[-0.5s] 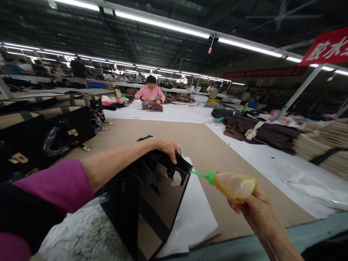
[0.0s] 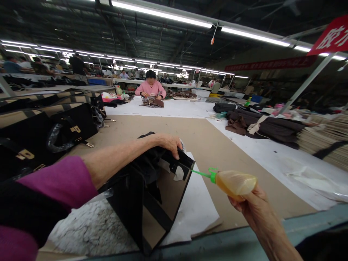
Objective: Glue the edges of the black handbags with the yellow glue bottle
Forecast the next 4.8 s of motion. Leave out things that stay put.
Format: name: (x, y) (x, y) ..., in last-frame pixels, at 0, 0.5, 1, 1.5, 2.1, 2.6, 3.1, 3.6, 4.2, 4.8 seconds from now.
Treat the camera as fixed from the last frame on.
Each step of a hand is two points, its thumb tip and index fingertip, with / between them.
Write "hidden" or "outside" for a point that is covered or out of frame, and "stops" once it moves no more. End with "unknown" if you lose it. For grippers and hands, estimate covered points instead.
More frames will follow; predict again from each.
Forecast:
yellow glue bottle with green nozzle: (235, 183) (235, 186) (230, 195) (220, 210) (204, 230) (206, 204) (191, 174) (187, 177) (185, 190) (182, 206)
black handbag with tan interior: (148, 190) (149, 190) (151, 191) (152, 189) (152, 189) (133, 180) (135, 176) (130, 186) (124, 195) (128, 189)
left hand: (176, 160)/(178, 159) (177, 161)/(179, 161) (177, 163)/(179, 162) (177, 163)/(179, 163) (177, 165)/(179, 164) (160, 150)/(162, 152) (155, 149)/(156, 151) (153, 155)/(154, 157) (149, 165)/(151, 165) (151, 159)/(153, 160)
right hand: (235, 185)/(232, 180) (236, 186)/(232, 181) (233, 195)/(228, 189) (221, 210)/(218, 205) (208, 229)/(203, 224) (210, 207)/(209, 203) (192, 174)/(192, 172) (187, 177)/(187, 176) (186, 188)/(186, 186) (185, 204)/(184, 201)

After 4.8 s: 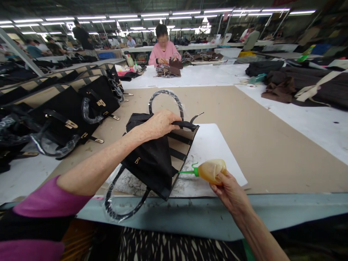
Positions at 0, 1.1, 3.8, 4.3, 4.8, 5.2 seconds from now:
yellow glue bottle with green nozzle: (212, 171) (212, 188) hidden hidden outside outside
black handbag with tan interior: (158, 154) (157, 154) (154, 126) (172, 136) (171, 151) (171, 142)
left hand: (178, 127)/(179, 129) (178, 129)/(178, 130) (189, 115)/(191, 118) (190, 168)/(192, 172) (210, 136)/(203, 125) (190, 126)/(190, 129)
right hand: (215, 169)/(212, 167) (218, 190)/(216, 185) unknown

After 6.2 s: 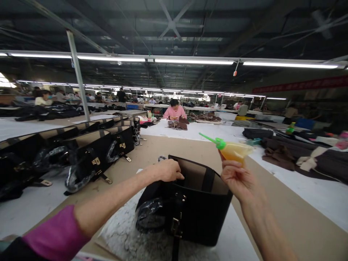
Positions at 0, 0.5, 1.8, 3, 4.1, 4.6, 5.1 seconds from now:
yellow glue bottle with green nozzle: (234, 152) (236, 158) (238, 158) (273, 215) (255, 196) (258, 200) (258, 217)
black handbag with tan interior: (186, 202) (187, 203) (190, 200) hidden (172, 215) stops
left hand: (183, 176)/(177, 179) (173, 172)/(167, 164) (173, 164)/(173, 165) unknown
right hand: (230, 160)/(230, 151) (233, 161)/(233, 155) (232, 169)/(234, 159) (277, 223)/(274, 213) (255, 198)/(252, 195) (258, 201)/(254, 199) (258, 216)/(255, 212)

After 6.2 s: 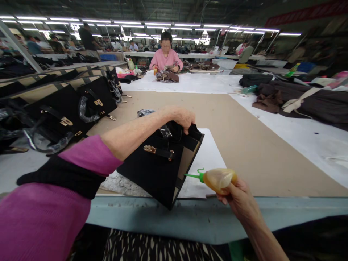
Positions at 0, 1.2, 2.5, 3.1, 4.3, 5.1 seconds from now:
yellow glue bottle with green nozzle: (219, 180) (213, 167) (204, 164) (205, 164) (207, 162) (207, 169)
black handbag with tan interior: (160, 159) (150, 144) (143, 157) (144, 156) (142, 159) (141, 165)
left hand: (185, 133)/(190, 133) (168, 125)/(172, 128) (167, 141)/(170, 142) (165, 142)/(171, 142) (166, 144)/(170, 144) (162, 154)/(169, 151)
right hand: (221, 179)/(217, 179) (217, 169)/(212, 164) (207, 166)/(203, 163) (202, 172)/(208, 157) (204, 164)/(209, 156) (207, 170)/(210, 162)

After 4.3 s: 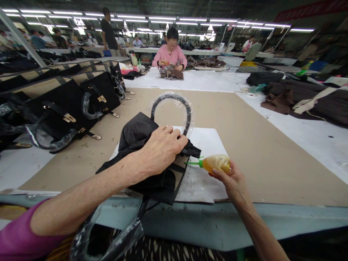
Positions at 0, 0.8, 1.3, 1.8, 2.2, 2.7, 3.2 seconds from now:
yellow glue bottle with green nozzle: (216, 165) (216, 172) (216, 174) (215, 183) (215, 194) (222, 204) (219, 212)
black handbag with tan interior: (149, 161) (148, 168) (148, 170) (148, 170) (148, 171) stops
left hand: (174, 145)/(179, 145) (171, 156)/(178, 153) (172, 157)/(178, 154) (172, 158)/(177, 154) (172, 159)/(177, 156) (170, 160)/(176, 157) (167, 159)/(176, 156)
right hand: (214, 167)/(218, 159) (217, 174)/(219, 165) (216, 176)/(217, 168) (217, 187)/(217, 176) (218, 199)/(217, 183) (226, 210)/(221, 193) (223, 214)/(218, 197)

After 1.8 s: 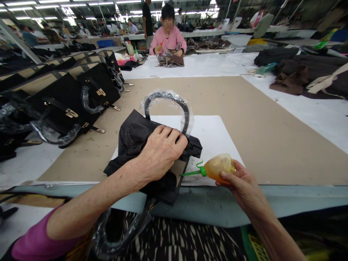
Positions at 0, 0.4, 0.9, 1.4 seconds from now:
yellow glue bottle with green nozzle: (219, 167) (219, 177) (226, 187) (223, 194)
right hand: (221, 172)/(221, 161) (222, 182)/(221, 168) (230, 191)/(226, 177) (227, 195)/(222, 180)

